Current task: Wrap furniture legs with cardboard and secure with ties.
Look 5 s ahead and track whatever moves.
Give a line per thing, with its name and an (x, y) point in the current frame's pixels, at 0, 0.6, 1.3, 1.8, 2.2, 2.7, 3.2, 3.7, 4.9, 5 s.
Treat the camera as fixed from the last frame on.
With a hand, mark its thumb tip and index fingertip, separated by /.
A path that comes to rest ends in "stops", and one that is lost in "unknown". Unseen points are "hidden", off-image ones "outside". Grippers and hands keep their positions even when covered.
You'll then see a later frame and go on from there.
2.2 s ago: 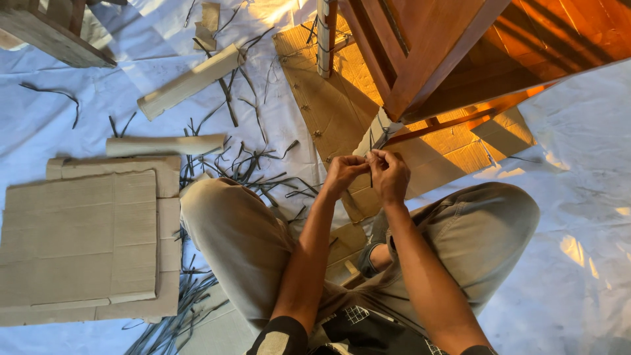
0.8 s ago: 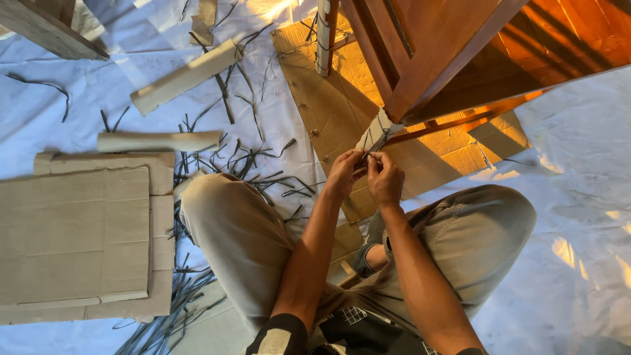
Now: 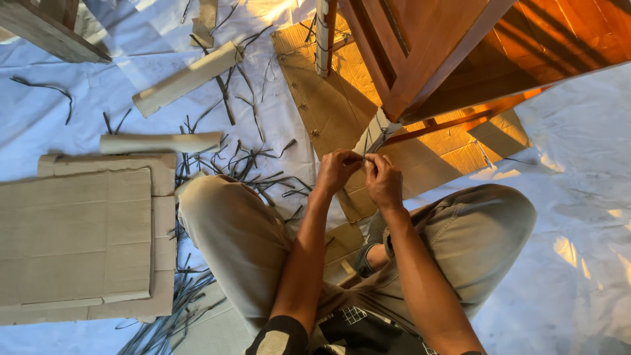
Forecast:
dark tie strip: (364, 157) (367, 150) (374, 147) (369, 157) (369, 154) (372, 154) stops
left hand: (360, 167)/(361, 160) (347, 149)/(346, 150) (348, 141)/(348, 142) (358, 172)/(363, 168) (365, 149)/(364, 151) (368, 151)/(367, 153) (370, 152)/(369, 156) (366, 162)/(368, 150) (365, 148)/(367, 146) (369, 150)/(370, 149)
right hand: (367, 163)/(365, 158) (383, 160)/(387, 158) (387, 166)/(390, 165) (371, 160)/(369, 153) (366, 160)/(368, 156) (372, 160)/(371, 159) (374, 157)/(373, 153) (369, 159)/(368, 156) (367, 168)/(370, 171) (366, 167)/(369, 170)

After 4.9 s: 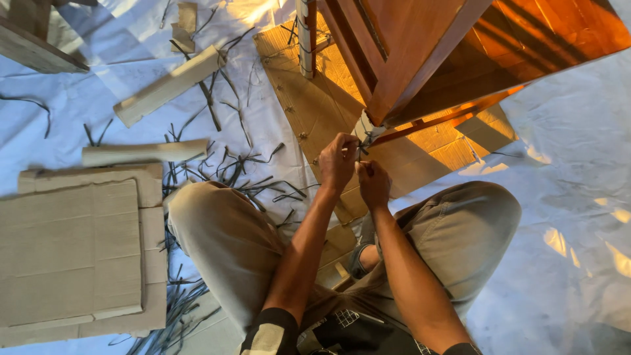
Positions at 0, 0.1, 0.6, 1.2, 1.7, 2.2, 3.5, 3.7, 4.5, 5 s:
dark tie strip: (312, 186) (312, 186) (312, 186) (312, 186) (306, 171) (314, 177) (327, 175) (336, 178) (362, 169) (365, 129)
left hand: (353, 144)/(355, 142) (357, 147)/(357, 145) (355, 149)/(358, 139) (302, 159)/(301, 153) (298, 182)/(299, 177) (317, 181)/(319, 185) (311, 159)/(311, 164) (334, 163)/(336, 169) (330, 146)/(331, 143) (344, 130)/(358, 110)
right hand: (357, 164)/(360, 167) (355, 164)/(359, 166) (355, 169)/(355, 170) (343, 184)/(343, 181) (340, 200)/(341, 190) (329, 198)/(325, 190) (355, 188)/(354, 189) (341, 182)/(344, 175) (409, 163)/(403, 165) (359, 127)/(366, 113)

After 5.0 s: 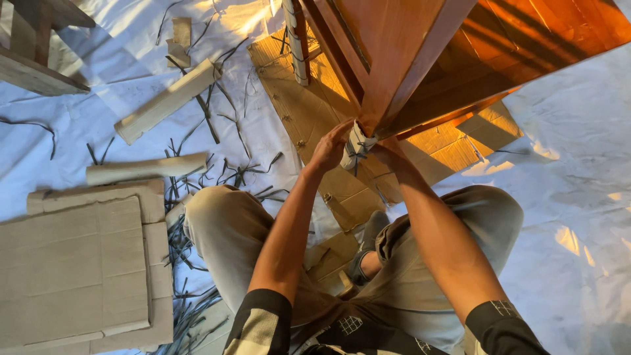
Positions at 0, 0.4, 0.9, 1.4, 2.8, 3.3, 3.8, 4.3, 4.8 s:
dark tie strip: (363, 144) (357, 145) (368, 148) (370, 148) (357, 169) stops
left hand: (343, 140)/(357, 120) (348, 142)/(354, 135) (330, 154)/(331, 153) (355, 151)/(356, 154) (358, 167)/(357, 170) (362, 174)/(360, 174) (362, 183)/(362, 177) (356, 174)/(356, 178) (354, 162)/(358, 166)
right hand: (359, 137)/(365, 123) (367, 141)/(368, 135) (376, 146)/(378, 148) (377, 156)/(378, 155) (351, 185)/(353, 184) (365, 178)/(364, 177) (359, 168)/(362, 167) (364, 173)/(360, 168) (363, 173)/(360, 172)

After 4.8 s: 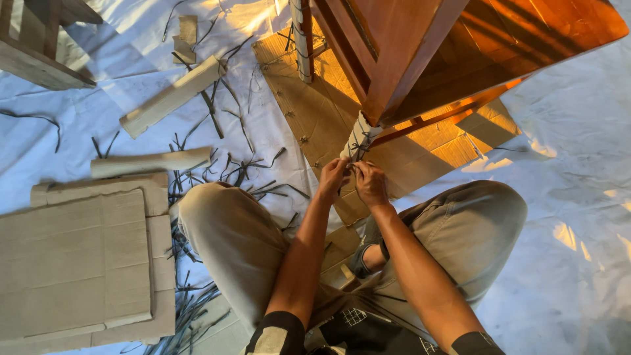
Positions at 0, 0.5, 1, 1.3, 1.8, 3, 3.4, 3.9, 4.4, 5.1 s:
dark tie strip: (352, 162) (352, 159) (351, 159) (352, 156) (356, 149) (353, 152) stops
left hand: (346, 157)/(351, 161) (348, 161)/(351, 164) (351, 170)/(351, 165) (344, 166)/(343, 168) (332, 156)/(330, 161) (350, 169)/(352, 165) (352, 156)/(354, 161) stops
right hand: (355, 168)/(352, 166) (354, 166)/(356, 165) (355, 168)/(352, 163) (359, 163)/(362, 159) (377, 155)/(376, 154) (356, 163)/(350, 159) (357, 164)/(353, 159) (355, 165)/(355, 162) (357, 159)/(360, 162) (355, 165)/(354, 161)

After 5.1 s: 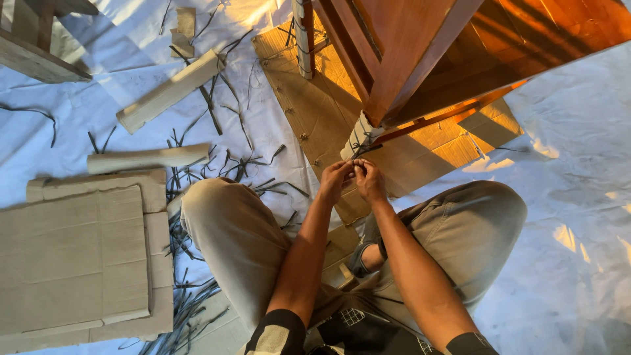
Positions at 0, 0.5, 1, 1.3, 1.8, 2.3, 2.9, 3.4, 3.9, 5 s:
dark tie strip: (354, 158) (354, 157) (354, 152) (354, 152) (355, 151) (355, 153) (362, 138) stops
dark tie strip: hidden hidden hidden hidden hidden hidden hidden (312, 218) (294, 194) (328, 172)
left hand: (351, 162)/(352, 163) (349, 154)/(347, 153) (347, 142)/(346, 139) (349, 145)/(348, 139) (356, 158)/(358, 154) (348, 157)/(348, 147) (314, 161)/(311, 152) (294, 200)/(294, 193) (300, 198)/(301, 197) (336, 177)/(338, 185)
right hand: (355, 168)/(354, 164) (360, 168)/(359, 164) (360, 167)/(364, 169) (356, 168)/(360, 170) (355, 172)/(357, 176) (355, 182)/(355, 180) (343, 193)/(342, 191) (319, 214)/(318, 211) (320, 188)/(321, 193) (340, 177)/(340, 174)

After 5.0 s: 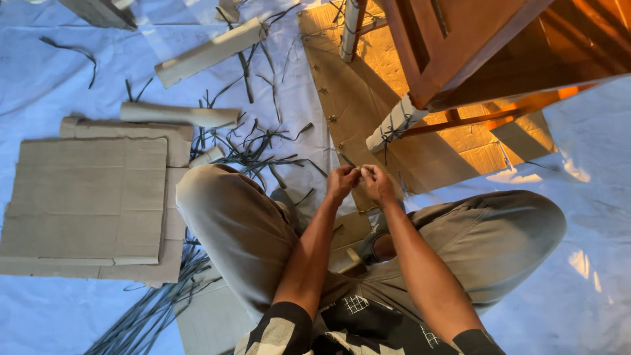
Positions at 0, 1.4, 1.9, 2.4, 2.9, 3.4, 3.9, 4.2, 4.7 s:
dark tie strip: (351, 164) (362, 168) (388, 163) (389, 166) (391, 159) (380, 136) (385, 144) stops
left hand: (359, 170)/(359, 178) (353, 161)/(353, 163) (360, 139)/(362, 136) (373, 136)/(381, 124) (369, 138)/(379, 128) (367, 139)/(366, 140) (382, 143)/(381, 142) stops
right hand: (363, 170)/(363, 167) (370, 176)/(374, 177) (423, 173)/(412, 169) (402, 151)/(401, 148) (401, 142)/(399, 140) (406, 142)/(408, 141) (390, 155)/(386, 151) (388, 153)/(380, 146) (388, 138)/(388, 134)

